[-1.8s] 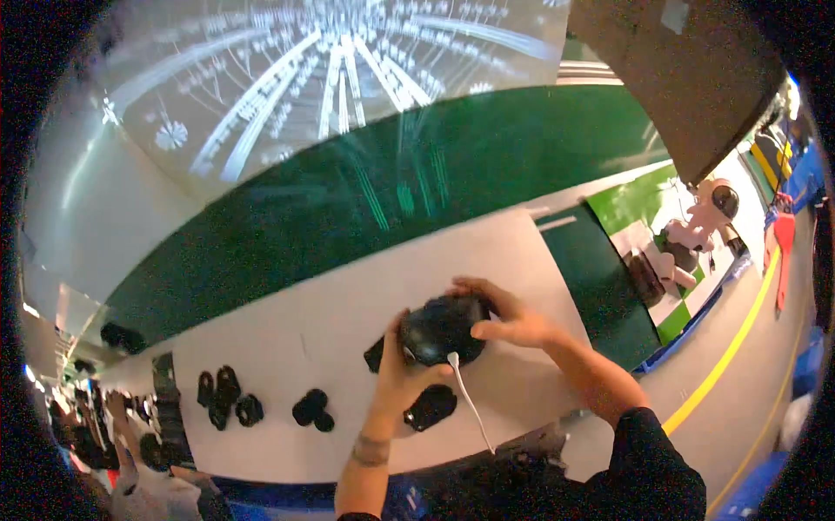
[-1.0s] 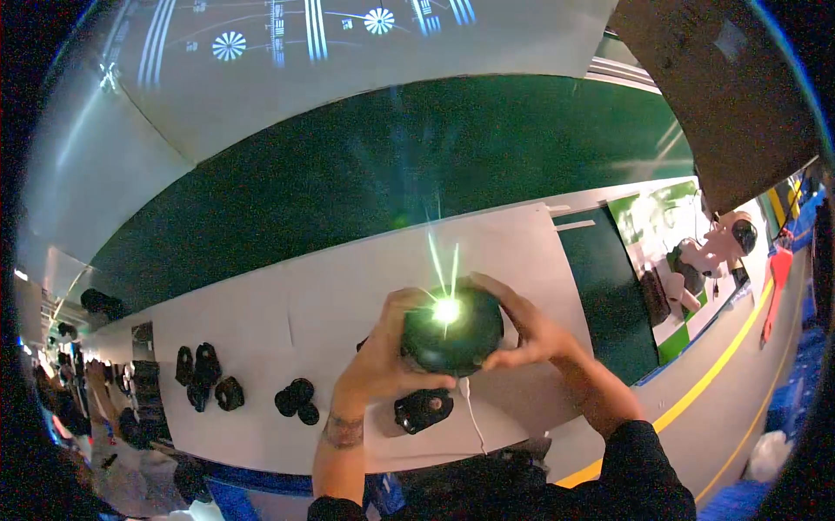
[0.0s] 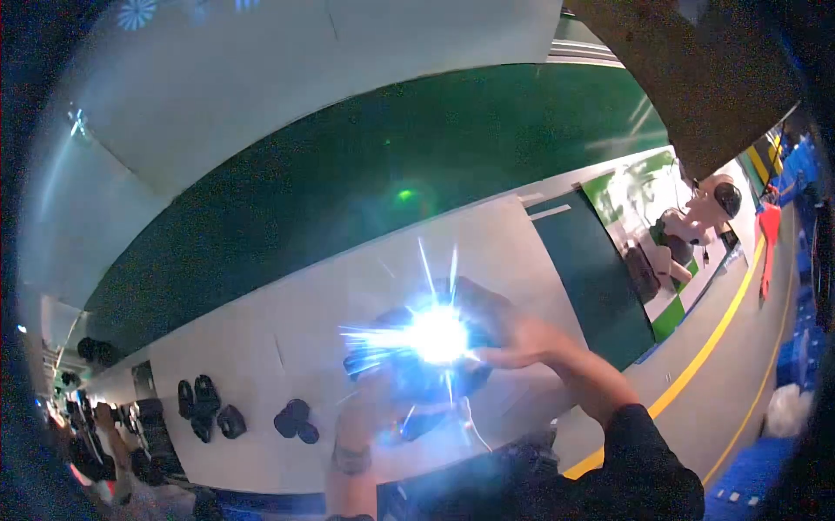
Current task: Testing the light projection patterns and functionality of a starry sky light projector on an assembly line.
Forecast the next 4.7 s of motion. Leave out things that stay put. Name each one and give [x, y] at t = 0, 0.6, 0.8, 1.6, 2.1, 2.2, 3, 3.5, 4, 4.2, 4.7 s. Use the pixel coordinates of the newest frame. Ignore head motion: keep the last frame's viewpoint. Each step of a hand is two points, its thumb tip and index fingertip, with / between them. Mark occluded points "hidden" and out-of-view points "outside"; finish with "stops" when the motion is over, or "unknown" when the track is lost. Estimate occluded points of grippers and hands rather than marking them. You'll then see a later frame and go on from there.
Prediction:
black round star projector: [441, 346] [441, 355] [435, 353] [432, 343] [430, 335] [434, 334] [450, 329] [455, 341] [456, 341] [461, 336] [466, 331]
white slide tray with round film disc: hidden hidden hidden hidden hidden hidden hidden hidden hidden [409, 356] [363, 353]
left hand: [451, 410]/[408, 313] [452, 408]/[412, 320] [447, 415]/[399, 312] [441, 410]/[379, 312] [440, 390]/[375, 306] [433, 388]/[384, 317] [407, 354]/[403, 343] [418, 361]/[415, 354] [417, 362]/[414, 348] [401, 361]/[402, 349] [336, 369]/[336, 355]
right hand: [457, 372]/[430, 307] [461, 375]/[440, 310] [459, 365]/[446, 306] [463, 371]/[454, 302] [455, 365]/[440, 282] [457, 360]/[443, 277] [468, 370]/[452, 275] [476, 357]/[453, 280] [476, 372]/[454, 279] [482, 362]/[464, 279] [489, 361]/[469, 279]

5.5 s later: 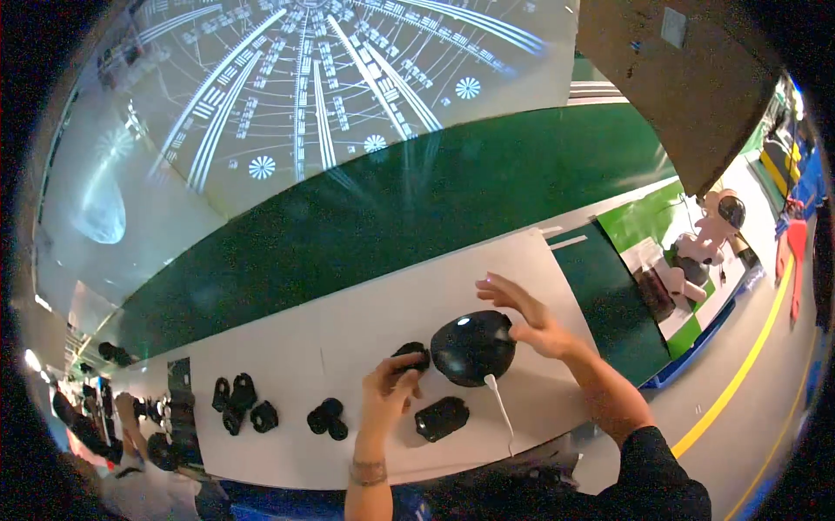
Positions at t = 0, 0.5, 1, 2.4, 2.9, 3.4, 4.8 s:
left hand: [416, 371]/[416, 361] [376, 361]/[381, 357] [378, 363]/[380, 357] [378, 362]/[379, 358] [378, 361]/[382, 359] [466, 384]/[434, 336] [475, 384]/[442, 318]
right hand: [512, 333]/[491, 274] [530, 289]/[515, 266] [528, 289]/[514, 268] [527, 291]/[514, 271] [528, 291]/[513, 271] [498, 362]/[482, 294] [507, 361]/[488, 287]

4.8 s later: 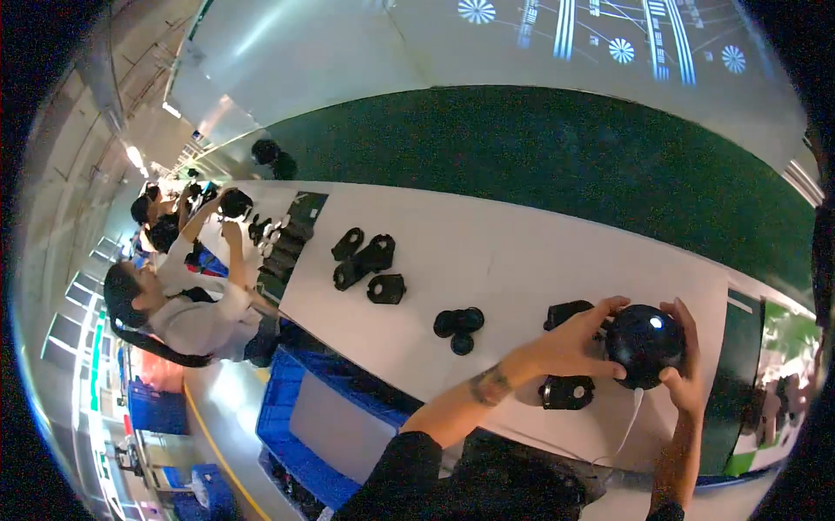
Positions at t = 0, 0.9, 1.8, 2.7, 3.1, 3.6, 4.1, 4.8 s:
left hand: [618, 383]/[626, 300] [604, 349]/[607, 297] [583, 311]/[585, 285] [586, 310]/[587, 288] [588, 310]/[587, 288] [595, 313]/[594, 290] [602, 312]/[603, 287] [603, 312]/[603, 287]
right hand: [663, 382]/[677, 299] [666, 373]/[671, 306] [686, 353]/[687, 302] [691, 354]/[687, 300] [686, 351]/[686, 302] [692, 349]/[688, 303] [699, 346]/[693, 299] [699, 346]/[693, 298]

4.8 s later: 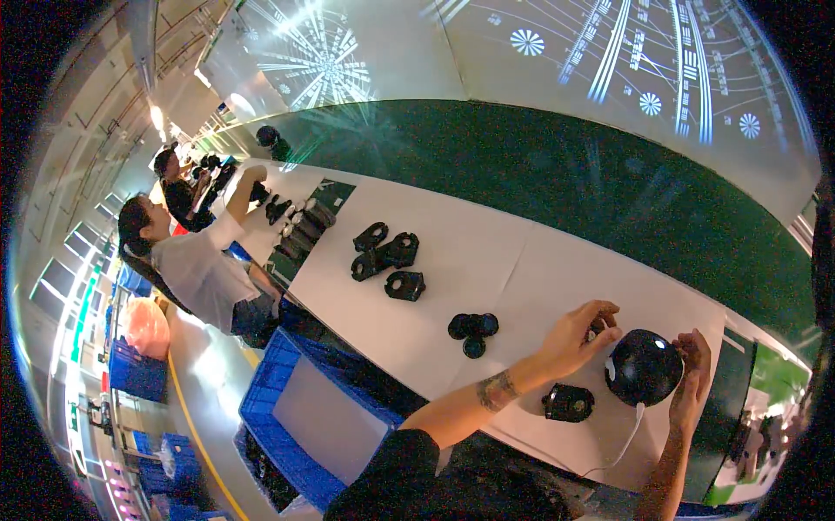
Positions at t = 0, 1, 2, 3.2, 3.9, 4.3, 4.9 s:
left hand: [611, 332]/[613, 309] [604, 333]/[605, 310] [604, 360]/[604, 335] [577, 402]/[605, 347] [577, 416]/[616, 339] [593, 413]/[625, 339] [605, 368]/[609, 348]
right hand: [696, 372]/[693, 330] [681, 377]/[688, 335] [656, 395]/[674, 336] [616, 438]/[664, 349] [613, 438]/[663, 350] [613, 435]/[664, 347] [650, 404]/[681, 330]

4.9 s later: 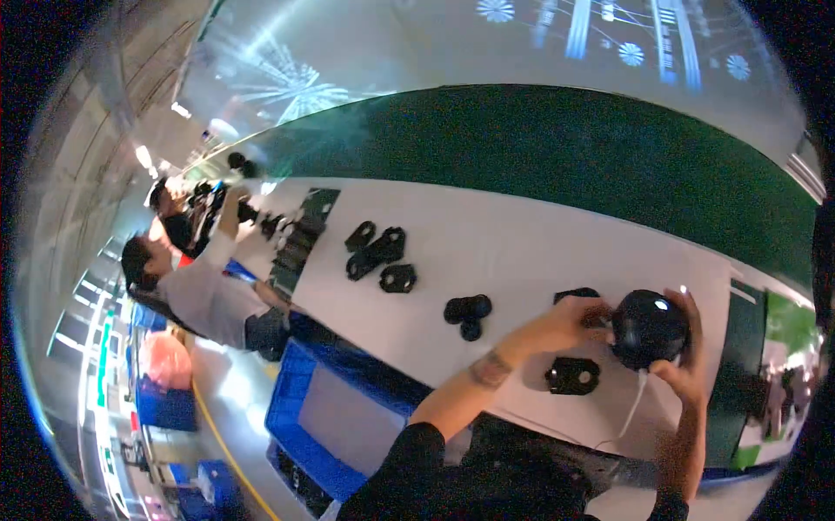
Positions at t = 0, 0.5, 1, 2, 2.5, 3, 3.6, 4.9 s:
white slide tray with round film disc: hidden [554, 307] [519, 274] stops
black slide tray: [571, 376] [571, 376] [571, 376] [611, 325] hidden hidden hidden hidden
left hand: [607, 339]/[610, 317] [524, 307]/[529, 296] [490, 288]/[489, 264] [598, 352]/[598, 291] [627, 361]/[617, 285] [628, 345]/[619, 298] [635, 344]/[629, 302] [636, 343]/[623, 295]
right hand: [656, 375]/[684, 290] [648, 372]/[686, 289] [645, 372]/[682, 286] [637, 378]/[677, 288] [639, 368]/[676, 285] [669, 334]/[669, 289] [656, 305]/[648, 280] [658, 307]/[650, 280]

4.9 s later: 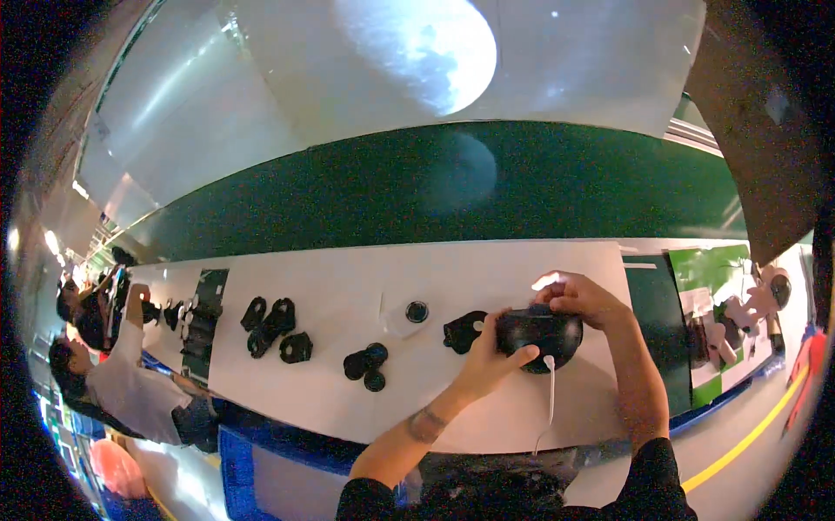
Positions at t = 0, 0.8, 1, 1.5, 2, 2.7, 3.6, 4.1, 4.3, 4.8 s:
right hand: [547, 310]/[533, 288] [548, 305]/[534, 287] [548, 303]/[534, 284] [552, 310]/[535, 284] [545, 310]/[532, 285] [545, 306]/[533, 285] [544, 305]/[533, 286] [545, 306]/[537, 287] [574, 337]/[551, 305] [578, 346]/[558, 306]

